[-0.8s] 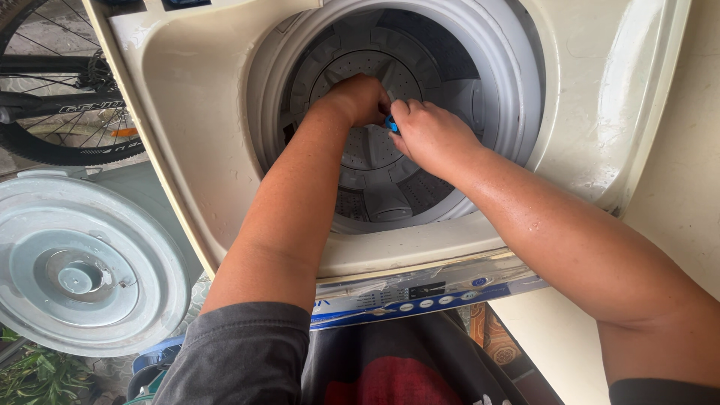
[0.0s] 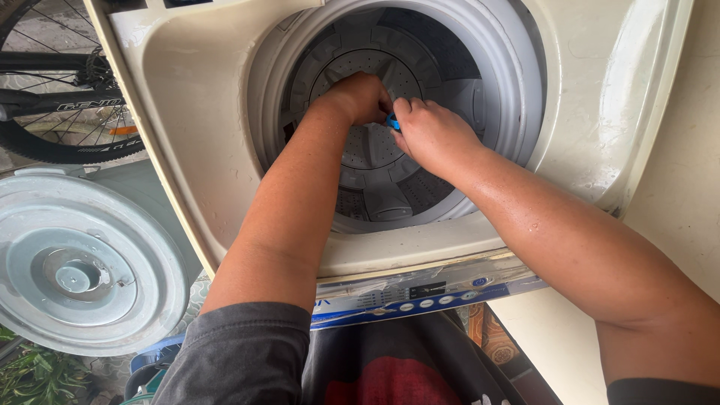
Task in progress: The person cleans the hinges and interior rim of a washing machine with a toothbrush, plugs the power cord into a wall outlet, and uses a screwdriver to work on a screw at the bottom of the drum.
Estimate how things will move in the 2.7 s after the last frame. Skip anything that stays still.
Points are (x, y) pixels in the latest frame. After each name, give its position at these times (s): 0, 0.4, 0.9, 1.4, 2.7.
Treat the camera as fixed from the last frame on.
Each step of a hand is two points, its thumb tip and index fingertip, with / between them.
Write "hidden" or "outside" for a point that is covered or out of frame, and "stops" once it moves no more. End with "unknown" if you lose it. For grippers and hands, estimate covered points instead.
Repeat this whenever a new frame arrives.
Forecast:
right hand: (398, 139)/(408, 119) (399, 138)/(409, 118) (398, 138)/(408, 118) (402, 146)/(398, 107) (403, 142)/(412, 120)

